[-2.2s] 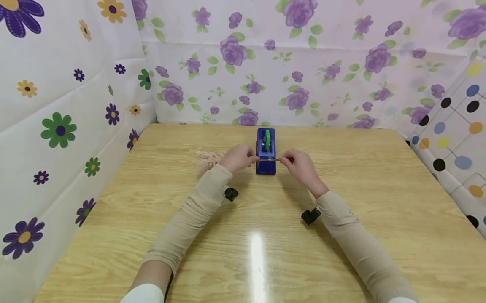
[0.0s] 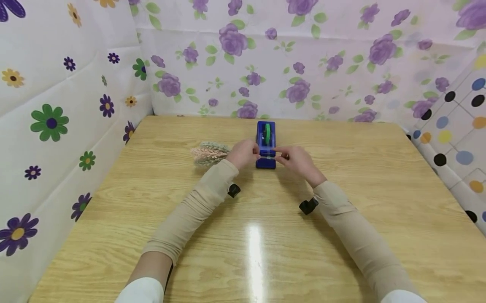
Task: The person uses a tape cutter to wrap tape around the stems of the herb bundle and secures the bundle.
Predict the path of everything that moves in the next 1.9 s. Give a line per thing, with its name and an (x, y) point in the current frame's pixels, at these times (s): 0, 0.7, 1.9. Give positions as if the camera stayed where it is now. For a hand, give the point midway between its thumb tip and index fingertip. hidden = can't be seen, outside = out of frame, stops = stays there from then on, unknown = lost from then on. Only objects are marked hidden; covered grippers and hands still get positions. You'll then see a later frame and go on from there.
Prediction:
pink and green herb bundle: (220, 153) (216, 160) (211, 157)
right hand: (270, 153) (271, 153) (267, 173)

